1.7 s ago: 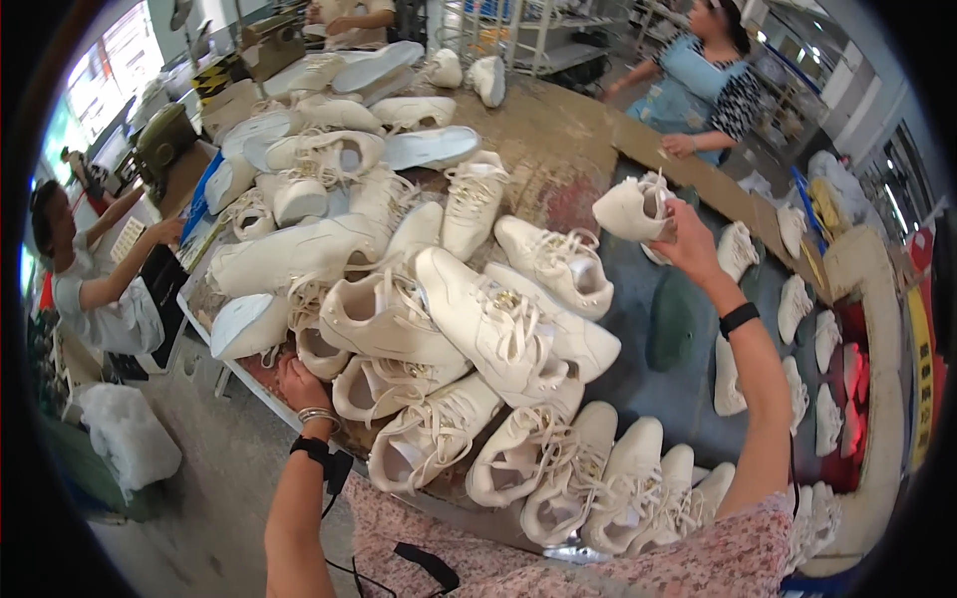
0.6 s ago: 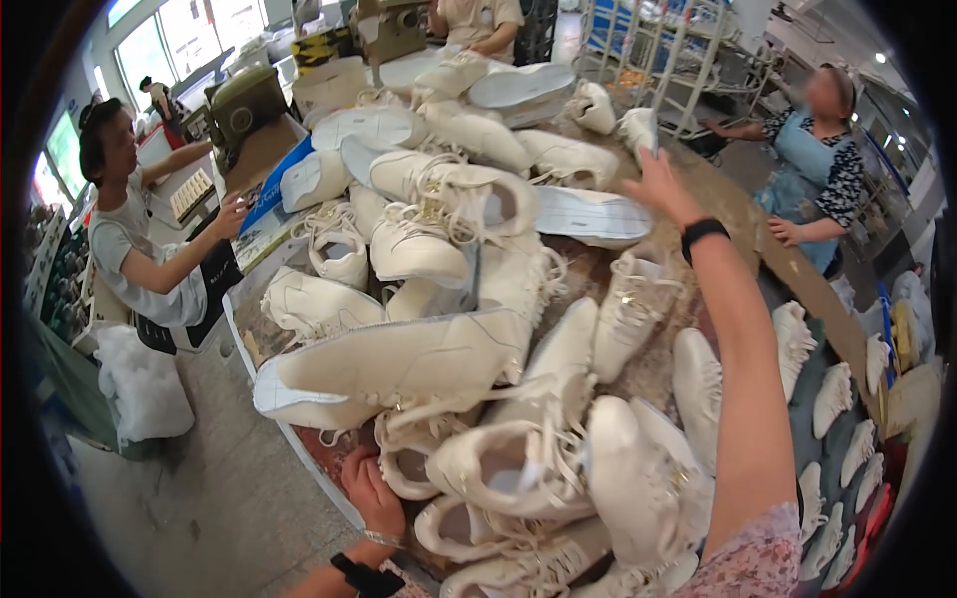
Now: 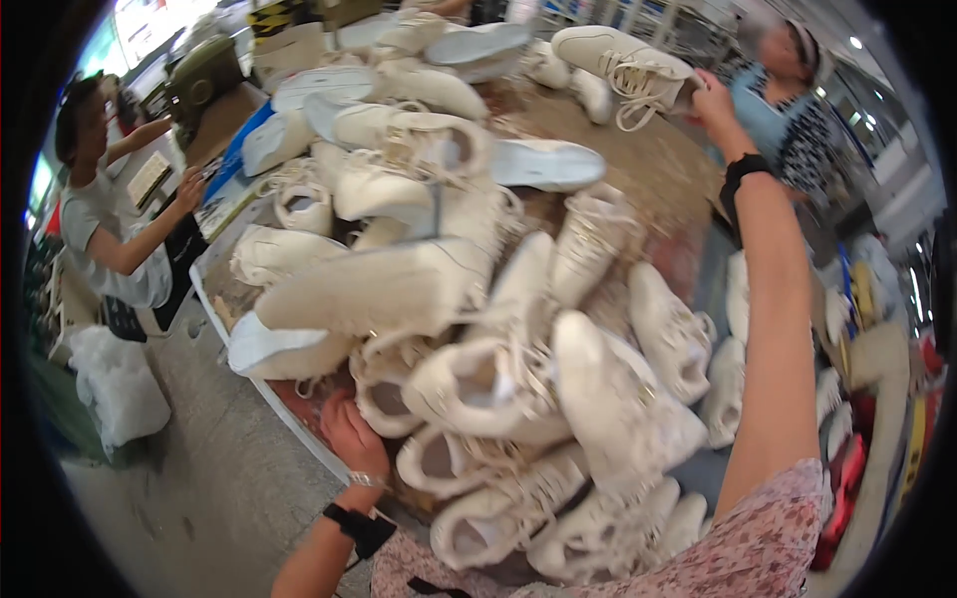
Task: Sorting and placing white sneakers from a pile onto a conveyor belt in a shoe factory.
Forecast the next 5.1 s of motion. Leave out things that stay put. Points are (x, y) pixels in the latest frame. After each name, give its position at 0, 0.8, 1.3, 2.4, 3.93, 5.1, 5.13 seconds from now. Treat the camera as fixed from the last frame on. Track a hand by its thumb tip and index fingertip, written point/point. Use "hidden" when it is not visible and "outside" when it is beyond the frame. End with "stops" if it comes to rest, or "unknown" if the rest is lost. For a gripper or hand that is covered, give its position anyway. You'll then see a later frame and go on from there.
white lace-up sneaker: (628, 72) (604, 472) (578, 434) (632, 432) hidden hidden hidden
white lace-up sneaker: (592, 96) (592, 96) (592, 96) (592, 96) (601, 92) (608, 191) (599, 208)
white lace-up sneaker: (544, 64) (544, 64) (544, 64) (544, 64) (552, 64) (553, 250) (551, 272)
left hand: (351, 407)/(355, 401) (355, 381)/(357, 374) (359, 374)/(359, 366) (393, 422)/(388, 402) (396, 135)/(406, 138) (412, 132)/(414, 137) (413, 130)/(414, 137)
right hand: (691, 94)/(690, 75) (618, 367)/(629, 306) (622, 343)/(622, 334) (691, 359)/(681, 346) (561, 83)/(598, 74) (648, 229)/(662, 173) (638, 250)/(650, 187)

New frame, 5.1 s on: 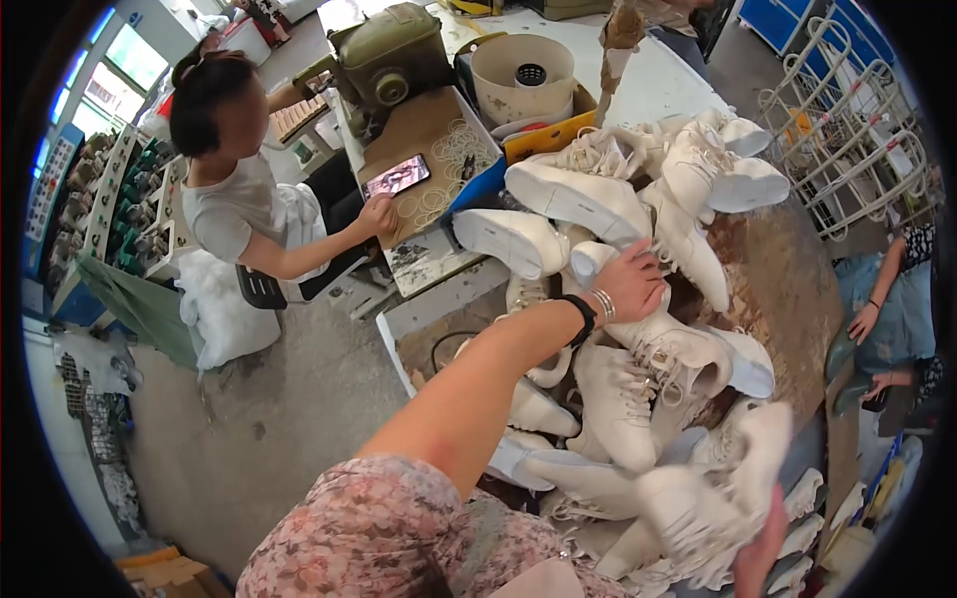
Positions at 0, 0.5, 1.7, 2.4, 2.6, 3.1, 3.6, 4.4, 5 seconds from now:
white lace-up sneaker: hidden hidden hidden (762, 205) (762, 205) (787, 235) (823, 497) (679, 538) (679, 538)
white lace-up sneaker: (601, 155) (601, 155) (601, 155) (601, 155) (580, 155) (587, 167) (755, 242) (738, 531) (611, 558)
white lace-up sneaker: hidden hidden (722, 247) (718, 282) (719, 277) (730, 280) (730, 280) hidden hidden
left hand: (660, 291)/(655, 289) (654, 292)/(655, 287) (652, 329)/(653, 323) (646, 229)/(655, 204) (619, 193)/(619, 165) (609, 197)/(618, 166) (710, 280)/(748, 270) (700, 570)/(722, 571) outside
right hand: (737, 520)/(774, 486) (715, 495)/(730, 443) (735, 269)/(738, 253) (729, 325)/(740, 299) (743, 296)/(747, 274) (754, 239)/(779, 219) (759, 529)/(813, 496) outside/(677, 592) outside

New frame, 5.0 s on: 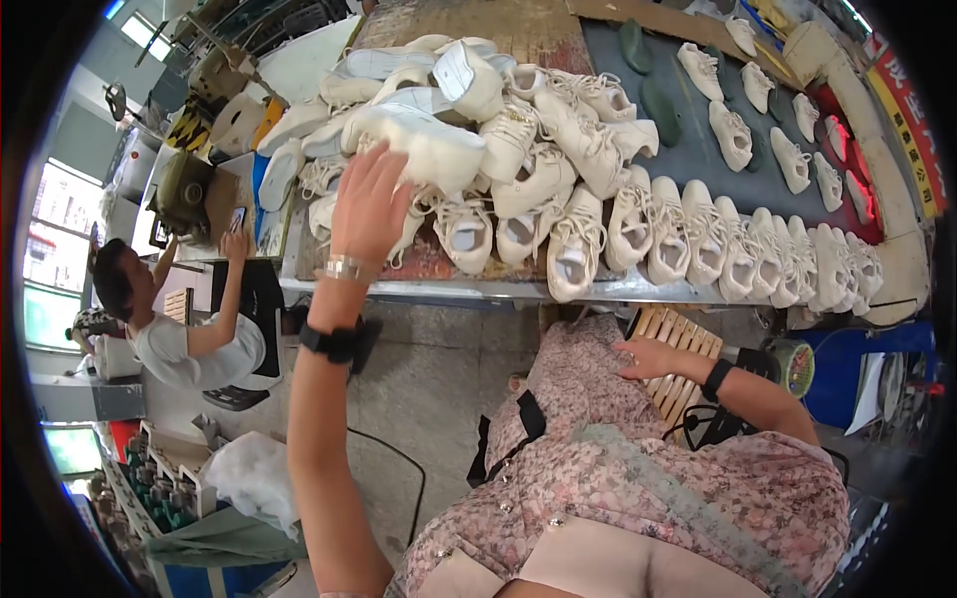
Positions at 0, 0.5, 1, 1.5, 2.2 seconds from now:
white lace-up sneaker: (419, 147) (410, 181) (410, 181) hidden hidden
white lace-up sneaker: hidden (374, 286) (377, 275) (365, 256) (613, 63)
left hand: (407, 194)/(405, 165) (413, 263)/(399, 267) (402, 266)/(390, 267) (413, 262)/(385, 259) (632, 129)/(589, 86)
right hand: (617, 370)/(616, 352) (642, 348)/(642, 343) (717, 334)/(727, 335) (674, 148)/(663, 145) (636, 115)/(609, 91)

